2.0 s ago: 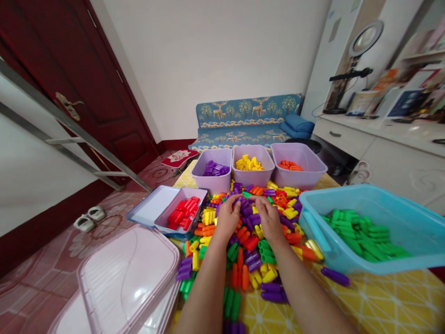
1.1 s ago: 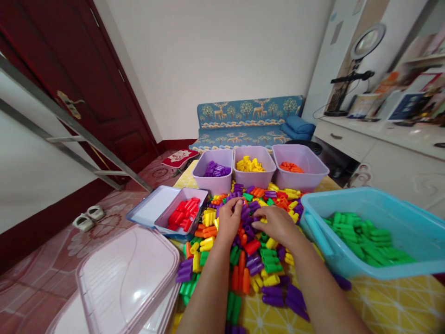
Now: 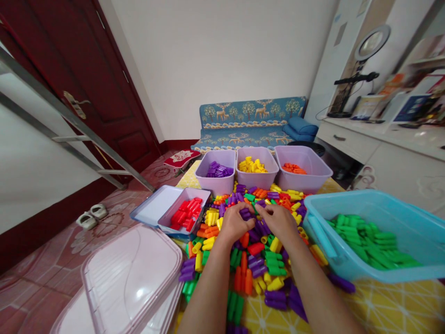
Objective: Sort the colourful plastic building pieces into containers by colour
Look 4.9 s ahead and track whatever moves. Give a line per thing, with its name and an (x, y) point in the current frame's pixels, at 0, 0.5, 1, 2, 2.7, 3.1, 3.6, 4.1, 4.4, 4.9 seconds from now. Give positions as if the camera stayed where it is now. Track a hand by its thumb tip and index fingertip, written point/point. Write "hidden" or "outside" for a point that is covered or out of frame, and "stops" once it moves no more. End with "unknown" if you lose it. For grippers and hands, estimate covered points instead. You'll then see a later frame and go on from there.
bunch of purple building pieces: (245, 213) (247, 212) (255, 203) (248, 211) (242, 202) (220, 156) hidden hidden hidden hidden
left hand: (252, 221)/(254, 213) (248, 203)/(251, 209) (255, 210)/(254, 203) (245, 201)/(248, 201) (248, 207)/(247, 193) (225, 165)/(224, 151) (243, 212)/(245, 200) (243, 209)/(245, 205) (246, 205)/(246, 203) (230, 201)/(237, 204)
right hand: (257, 207)/(261, 216) (257, 215)/(256, 212) (259, 201)/(261, 196) (252, 203)/(249, 199) (260, 195)/(243, 193) (270, 192)/(254, 187) (254, 201)/(251, 196) (250, 211)/(251, 203) (250, 209)/(249, 209) (255, 209)/(254, 208)

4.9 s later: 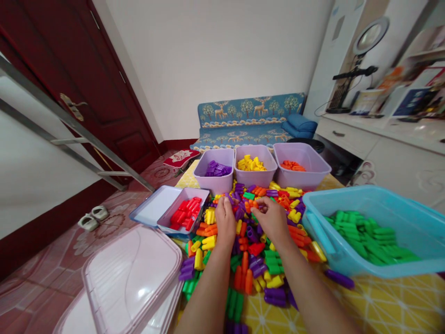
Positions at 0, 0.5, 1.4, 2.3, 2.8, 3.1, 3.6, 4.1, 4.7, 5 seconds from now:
green building piece: (249, 196) (249, 196) (249, 196) (249, 196) (249, 196) (248, 199) (382, 205) hidden hidden hidden
green building piece: hidden hidden hidden hidden (254, 214) (254, 214) (254, 214) (257, 205) hidden hidden
purple building pieces: hidden hidden (252, 207) (250, 208) (243, 208) stops
left hand: (228, 199)/(236, 202) (240, 205)/(241, 198) (248, 215)/(247, 199) (247, 212)/(247, 203) (247, 211)/(243, 198) (247, 212)/(243, 198) (246, 211)/(245, 202) stops
right hand: (253, 207)/(253, 205) (259, 215)/(253, 208) (260, 214)/(255, 200) (254, 206)/(253, 202) (252, 193)/(248, 186) (250, 202)/(245, 197) (336, 185)/(320, 180) (256, 208)/(253, 201) (266, 203)/(276, 190) (270, 207)/(267, 200)

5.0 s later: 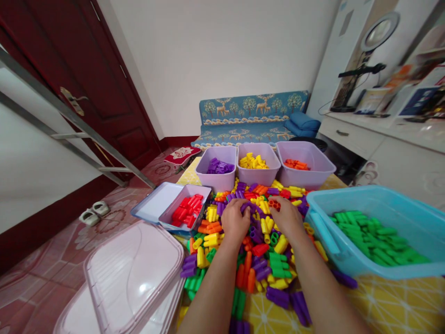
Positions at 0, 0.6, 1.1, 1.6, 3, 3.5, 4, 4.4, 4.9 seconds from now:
orange building piece: hidden (259, 198) (259, 197) (291, 159) hidden hidden hidden hidden hidden
orange building piece: hidden hidden hidden hidden (258, 203) (256, 200) (253, 209) (293, 157) hidden
right hand: (273, 207)/(270, 199) (262, 199)/(264, 210) (261, 201)/(263, 194) (287, 185)/(300, 168) (254, 207)/(252, 202) (258, 202)/(258, 197) (257, 208)/(255, 204) (289, 183)/(292, 172) (258, 217)/(254, 202)

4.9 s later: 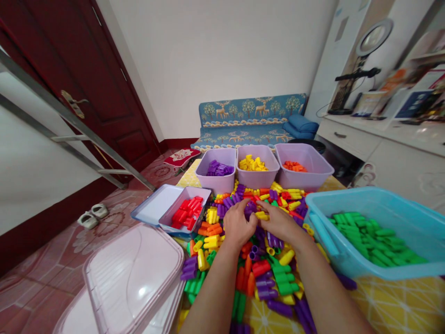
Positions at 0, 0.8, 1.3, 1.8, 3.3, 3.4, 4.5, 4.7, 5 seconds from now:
purple building pieces: (250, 209) (255, 211) (256, 206) (256, 209) (253, 206) (254, 201) (265, 203) stops
left hand: (252, 215)/(251, 200) (246, 210)/(233, 197) (249, 209)/(249, 196) (252, 212)/(251, 196) (243, 206)/(248, 198) (251, 211)/(251, 196) (265, 216)/(255, 202) (256, 208)/(256, 202) (257, 211)/(250, 195)
right hand: (258, 219)/(254, 204) (252, 213)/(249, 207) (255, 211)/(252, 199) (255, 208)/(252, 203) (257, 217)/(252, 203) (257, 212)/(255, 198) (260, 205)/(261, 197) (263, 203)/(265, 191) (264, 205)/(265, 191)

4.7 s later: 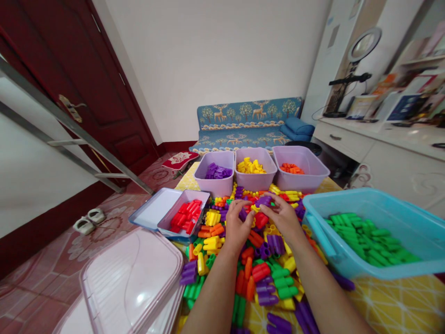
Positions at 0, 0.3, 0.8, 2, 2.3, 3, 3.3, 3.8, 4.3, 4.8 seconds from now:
purple building pieces: (264, 201) (262, 202) (263, 199) (240, 204) hidden hidden hidden hidden hidden hidden
yellow building piece: hidden hidden hidden hidden hidden hidden (251, 214) (260, 202) hidden hidden
left hand: (254, 211)/(254, 205) (256, 213)/(249, 198) (245, 210)/(246, 205) (231, 204)/(237, 202) (232, 209)/(229, 199) (232, 205)/(238, 202) (237, 204)/(244, 197) (247, 216)/(250, 210) (236, 206)/(237, 202) (245, 207)/(245, 204)
right hand: (261, 205)/(263, 193) (262, 207)/(263, 194) (267, 201)/(267, 196) (238, 211)/(236, 195) (252, 211)/(249, 198) (249, 224)/(243, 218) (255, 217)/(249, 203) (259, 207)/(262, 209) (264, 223)/(270, 230) (251, 214)/(250, 199)

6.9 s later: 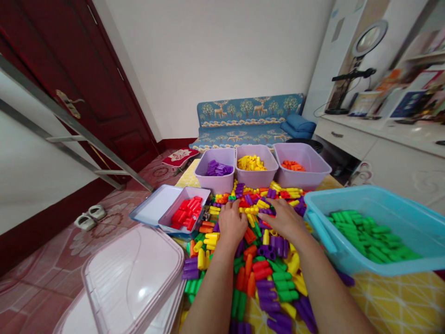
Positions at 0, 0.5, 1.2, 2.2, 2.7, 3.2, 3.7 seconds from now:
yellow building piece: hidden hidden hidden (246, 217) (246, 207) (238, 205) (237, 208)
right hand: (261, 213)/(266, 199) (255, 217)/(250, 198) (252, 209)/(251, 202) (255, 225)/(249, 200) (255, 211)/(255, 201) (264, 221)/(259, 213) (255, 218)/(248, 202)

